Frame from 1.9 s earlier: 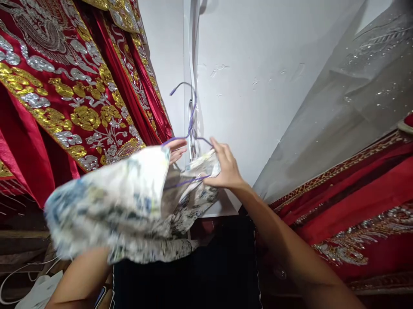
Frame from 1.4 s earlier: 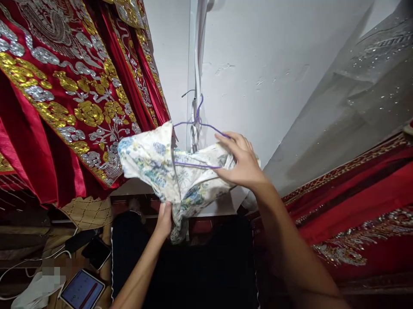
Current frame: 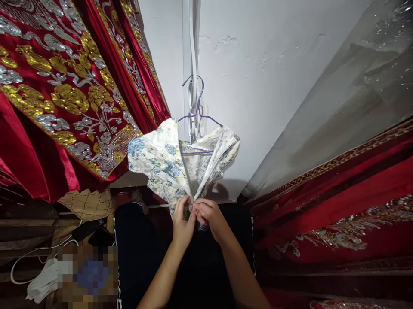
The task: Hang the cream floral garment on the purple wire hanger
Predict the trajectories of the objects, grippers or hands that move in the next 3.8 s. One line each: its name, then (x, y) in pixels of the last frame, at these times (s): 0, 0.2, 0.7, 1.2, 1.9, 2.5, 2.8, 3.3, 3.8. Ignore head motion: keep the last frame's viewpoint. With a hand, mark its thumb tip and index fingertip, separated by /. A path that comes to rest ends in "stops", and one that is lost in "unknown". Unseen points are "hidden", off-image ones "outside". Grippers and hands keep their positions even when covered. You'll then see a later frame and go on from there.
cream floral garment: (183, 172) (196, 173) (189, 173) (196, 174) (184, 169) (199, 212) (196, 195) (200, 184) (193, 183)
purple wire hanger: (197, 131) (197, 131) (197, 131) (197, 131) (197, 131) (197, 131) (197, 131) (197, 131) (208, 132)
left hand: (191, 210)/(187, 201) (194, 208)/(195, 212) (192, 208)/(191, 215) (193, 141)/(194, 126) unknown
right hand: (194, 205)/(195, 213) (201, 189)/(199, 198) (206, 127)/(206, 136) (211, 133)/(206, 138) (204, 182)/(201, 187) unknown

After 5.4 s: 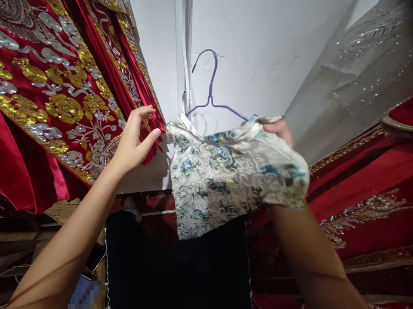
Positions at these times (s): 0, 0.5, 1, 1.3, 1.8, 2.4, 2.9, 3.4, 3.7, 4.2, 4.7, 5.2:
cream floral garment: (226, 176) (164, 237) (167, 174) (171, 174) (180, 179) (181, 175) (171, 178) (180, 174) (178, 174) (180, 172) (192, 183) (184, 224)
purple wire hanger: (210, 116) (152, 177) (181, 128) (179, 128) (184, 137) (179, 137) stops
left hand: (163, 132)/(158, 112) (177, 170)/(158, 196) (110, 153)/(130, 149) (123, 184)/(141, 174) (164, 196)/(164, 190) (153, 198)/(156, 190) (162, 204)/(144, 197) (189, 212)/(189, 214) (185, 196)/(185, 193) (154, 137)/(157, 136) (152, 185)/(156, 186) (182, 190)/(187, 189)
right hand: (259, 119)/(236, 133) (191, 181)/(189, 148) (211, 140)/(217, 125) (213, 140)/(219, 130) (216, 155)/(209, 134) (187, 179)/(181, 171) (182, 199)/(185, 211) (188, 149)/(188, 158) (181, 136)/(179, 146) (183, 162)/(185, 171) (201, 198)/(203, 211) (178, 217)/(176, 205)

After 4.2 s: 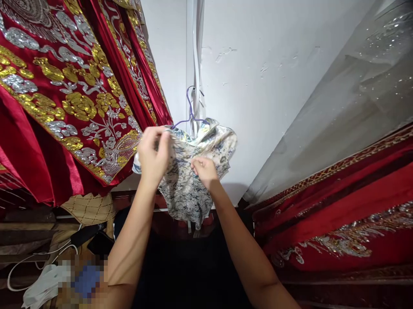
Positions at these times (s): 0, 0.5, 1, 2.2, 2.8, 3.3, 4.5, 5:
cream floral garment: (188, 170) (200, 181) (193, 222) (194, 179) (198, 177) (206, 164) (193, 169) (190, 175)
purple wire hanger: (191, 129) (191, 129) (191, 129) (196, 132) (191, 124) (191, 112) (220, 123) (202, 133)
left hand: (164, 134)/(166, 133) (160, 182)/(163, 184) (191, 188)/(195, 187) (154, 143)/(164, 136) (154, 128)/(150, 140) (157, 126)/(157, 127) (155, 164)/(166, 164) (181, 194)/(180, 188)
right hand: (192, 160)/(193, 169) (210, 197)/(211, 210) (187, 215)/(184, 203) (230, 152)/(236, 131) unknown

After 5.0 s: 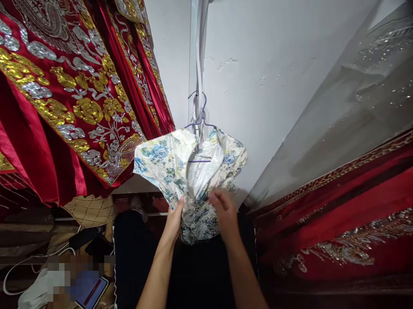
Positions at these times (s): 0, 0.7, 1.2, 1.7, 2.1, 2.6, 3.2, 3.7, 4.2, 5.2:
cream floral garment: (192, 179) (191, 179) (189, 180) (195, 175) (196, 175) (199, 176) (203, 176) (207, 184) (204, 214) (196, 195)
purple wire hanger: (202, 139) (202, 139) (202, 139) (202, 139) (202, 139) (202, 139) (202, 139) (202, 139) (202, 139) (216, 138)
left hand: (182, 197)/(181, 191) (186, 204)/(190, 200) (179, 201)/(177, 196) (201, 212)/(197, 206) (199, 208)/(196, 199) (199, 142)/(200, 142) (152, 178)/(154, 175) (174, 186)/(177, 188) (199, 198)/(199, 209) (152, 160)/(155, 168)
right hand: (212, 195)/(209, 199) (199, 206)/(198, 215) (198, 210)/(200, 223) (199, 203)/(199, 215) (205, 134)/(202, 146) (202, 152)/(200, 161) (205, 197)/(205, 210) (210, 192)/(203, 197) (211, 200)/(208, 198) (222, 165)/(220, 165)

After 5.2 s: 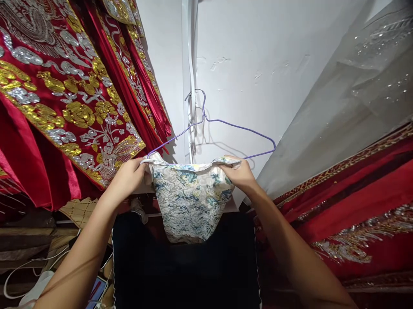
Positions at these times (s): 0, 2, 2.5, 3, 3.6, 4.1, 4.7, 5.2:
cream floral garment: (191, 196) (212, 182) (174, 244) (175, 178) (189, 179) (178, 176) (184, 177) (195, 176)
purple wire hanger: (206, 139) (185, 133) (156, 172) (178, 131) (188, 130) (186, 135) stops
left hand: (147, 162)/(150, 169) (183, 136)/(179, 115) (194, 167)/(190, 166) (124, 178)/(138, 167) (173, 198)/(171, 189) (180, 207)/(177, 198) (182, 210)/(174, 198) (196, 216)/(195, 222)
right hand: (217, 165)/(216, 165) (238, 199)/(223, 175) (179, 200)/(185, 157) (197, 151)/(199, 119) (205, 147)/(211, 115) unknown

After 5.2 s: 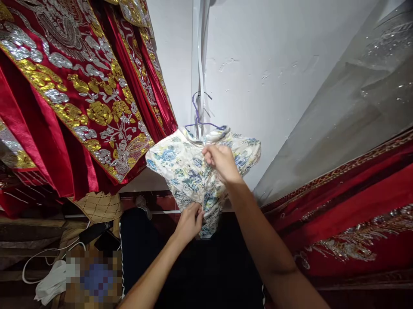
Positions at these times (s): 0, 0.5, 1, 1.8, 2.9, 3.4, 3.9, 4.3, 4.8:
cream floral garment: (202, 173) (199, 175) (193, 178) (199, 208) (186, 188) (207, 178) (221, 168) (204, 171) (189, 227)
purple wire hanger: (199, 131) (199, 131) (199, 131) (199, 131) (206, 140) (199, 133) (199, 120) (186, 119) (194, 169)
left hand: (202, 212)/(202, 218) (200, 142)/(202, 142) (141, 174)/(145, 169) (193, 186)/(196, 185) (168, 148)/(171, 140) (163, 137)/(167, 134) (189, 117)/(191, 119) (178, 107)/(176, 119) (207, 139)/(194, 166)
right hand: (207, 151)/(203, 156) (202, 147)/(200, 155) (203, 194)/(202, 203) (198, 190)/(195, 183) (211, 167)/(208, 168) (247, 149)/(246, 148) (247, 111)/(235, 118) (224, 135)/(217, 128) (202, 168)/(198, 150)

